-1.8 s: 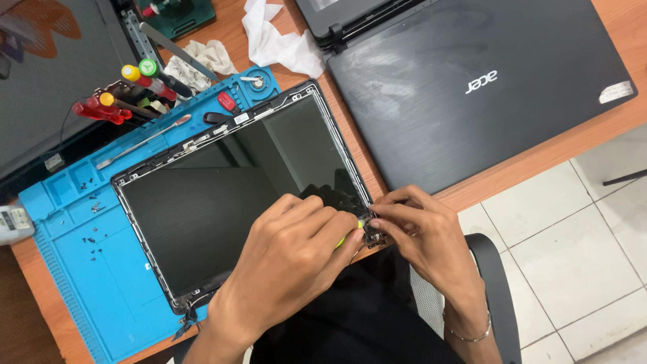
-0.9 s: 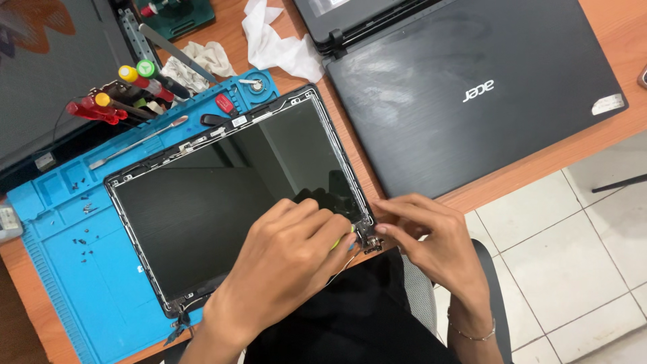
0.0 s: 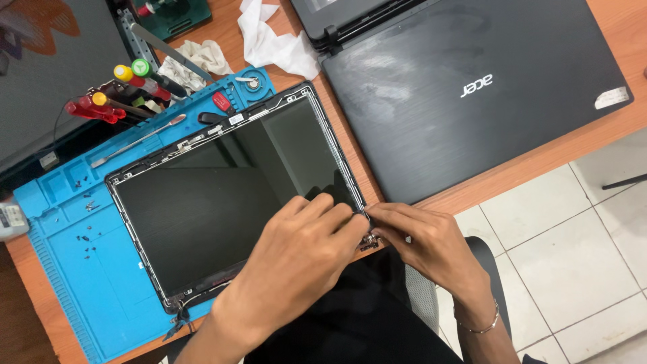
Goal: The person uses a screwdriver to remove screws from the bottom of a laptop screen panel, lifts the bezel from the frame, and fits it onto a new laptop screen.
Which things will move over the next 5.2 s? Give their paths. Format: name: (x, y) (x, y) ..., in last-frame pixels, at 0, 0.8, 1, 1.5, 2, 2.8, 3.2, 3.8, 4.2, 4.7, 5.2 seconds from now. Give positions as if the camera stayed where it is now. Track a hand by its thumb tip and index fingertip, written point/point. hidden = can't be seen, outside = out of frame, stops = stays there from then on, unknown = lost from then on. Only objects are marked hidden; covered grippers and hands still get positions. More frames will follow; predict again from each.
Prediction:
lime green screwdriver: hidden (332, 223) (335, 229) (323, 232) hidden hidden hidden hidden hidden hidden (317, 229)
left hand: (357, 241)/(350, 233) (332, 248)/(332, 234) (325, 248)/(327, 235) (341, 250)/(327, 241) (346, 245)/(342, 232) (352, 240)/(354, 224) (340, 232)/(333, 223) (343, 234)/(338, 224) (349, 246)/(351, 226) (336, 245)/(332, 235) (317, 234)/(307, 226)

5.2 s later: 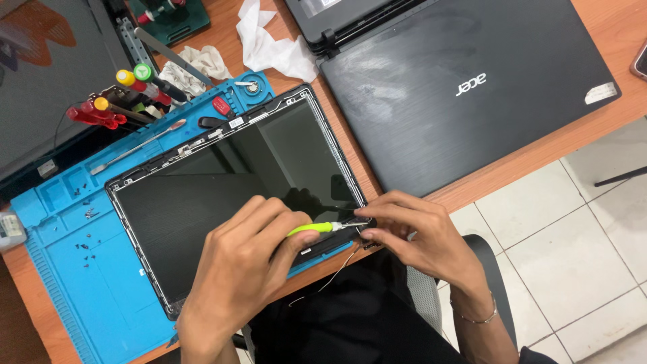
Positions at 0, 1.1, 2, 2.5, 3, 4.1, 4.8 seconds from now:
left hand: (317, 233)/(307, 225) (298, 232)/(289, 223) (316, 244)/(300, 244) (319, 246)/(320, 236) (331, 246)/(328, 236) (329, 237)/(323, 237) (350, 242)/(346, 236)
right hand: (364, 236)/(358, 212) (361, 233)/(358, 222) (366, 231)/(359, 208) (381, 224)/(374, 204) (380, 227)/(374, 207) (383, 224)/(375, 206) (389, 227)/(380, 209)

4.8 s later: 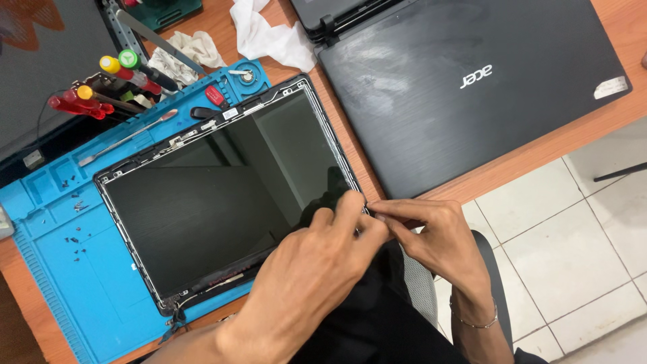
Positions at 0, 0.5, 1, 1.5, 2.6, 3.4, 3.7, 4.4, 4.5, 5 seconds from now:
left hand: (349, 238)/(345, 233) (358, 227)/(321, 235) (342, 232)/(328, 230) (331, 249)/(332, 233) (324, 228)/(326, 218) (325, 226)/(314, 220) (327, 226)/(317, 219) (334, 228)/(325, 220) (324, 237)/(330, 220) (346, 241)/(345, 228)

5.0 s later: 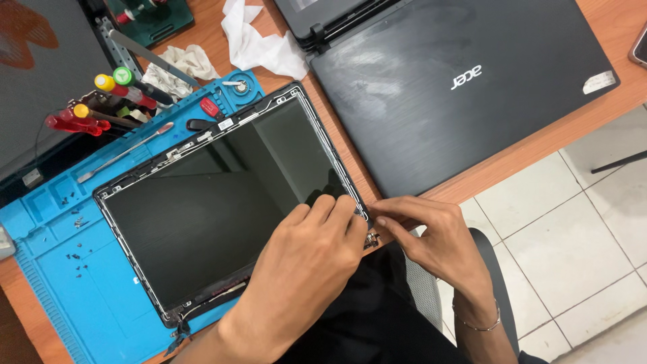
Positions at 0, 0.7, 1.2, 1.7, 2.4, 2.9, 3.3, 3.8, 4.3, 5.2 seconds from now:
lime green screwdriver: (324, 227) (326, 230) (321, 231) (318, 232) (298, 240) (178, 276) (95, 306) (75, 312) (87, 313) (114, 276)
left hand: (343, 243)/(342, 230) (325, 243)/(323, 239) (316, 237)/(306, 232) (311, 239)/(305, 232) (290, 246)/(282, 242) (171, 285)/(166, 279) (85, 317)/(90, 313) (68, 322)/(72, 319) (77, 323)/(94, 318) (94, 287)/(132, 290)
right hand: (381, 223)/(374, 205) (379, 223)/(373, 206) (379, 231)/(371, 213) (380, 230)/(372, 214) (351, 234)/(346, 210) (223, 250)/(216, 237) (126, 263)/(123, 254) (87, 252)/(81, 245) (107, 225)/(92, 203) (127, 215)/(127, 169)

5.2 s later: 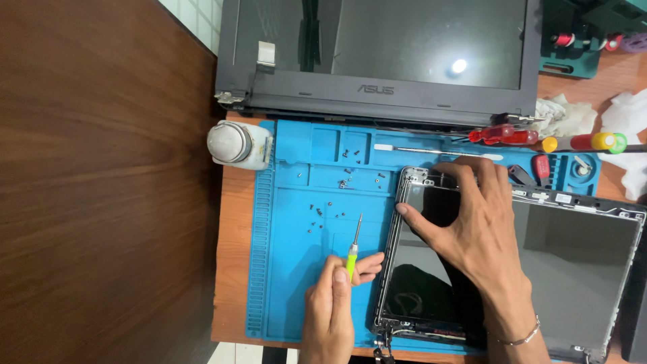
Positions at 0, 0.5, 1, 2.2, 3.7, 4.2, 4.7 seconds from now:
lime green screwdriver: (352, 260) (352, 264) (351, 266) (323, 247) (337, 249) (339, 246) (345, 244)
laptop screen panel in black frame: (508, 268) (517, 277) (514, 278) (495, 287) (503, 282) stops
black swivel USB flash drive: (522, 176) (522, 176) (522, 176) (522, 176) (522, 176) (553, 176) (560, 174)
left hand: (337, 264)/(358, 283) (337, 267)/(358, 288) (342, 265)/(364, 278) (362, 247)/(351, 240) (368, 242)/(360, 239) (367, 240)/(359, 258) (372, 240)/(360, 236)
right hand: (403, 210)/(442, 169) (416, 215)/(445, 179) (423, 224)/(446, 185) (469, 261)/(492, 207) (554, 221)/(583, 188) (555, 224)/(569, 187) (556, 223)/(577, 180)

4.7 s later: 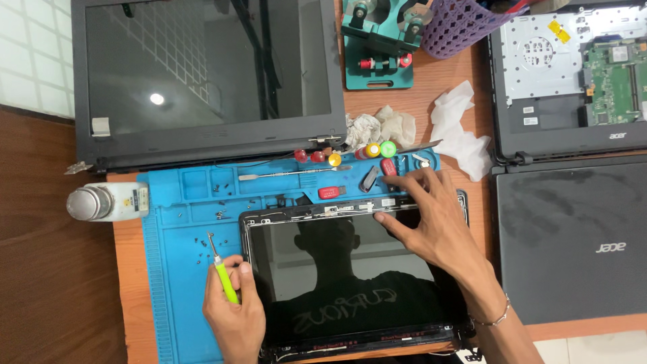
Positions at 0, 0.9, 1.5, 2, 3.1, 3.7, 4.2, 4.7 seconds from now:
lime green screwdriver: (222, 273) (220, 269) (231, 249) (194, 270) (168, 263) (170, 259) (168, 254) (168, 233)
laptop screen panel in black frame: (357, 275) (359, 271) (362, 255) (352, 260) (334, 260) stops
left hand: (245, 264)/(240, 262) (245, 257)/(238, 258) (250, 241)/(243, 243) (212, 263)/(209, 278) (172, 263)/(163, 257) (173, 263)/(166, 258) (172, 258)/(162, 249) (175, 223)/(171, 220)
right hand: (378, 218)/(387, 180) (444, 214)/(465, 182) (447, 199)/(467, 171) (396, 230)/(413, 191) (227, 216)/(216, 189) (229, 215)/(215, 196) (229, 216)/(223, 188) (236, 214)/(229, 192)

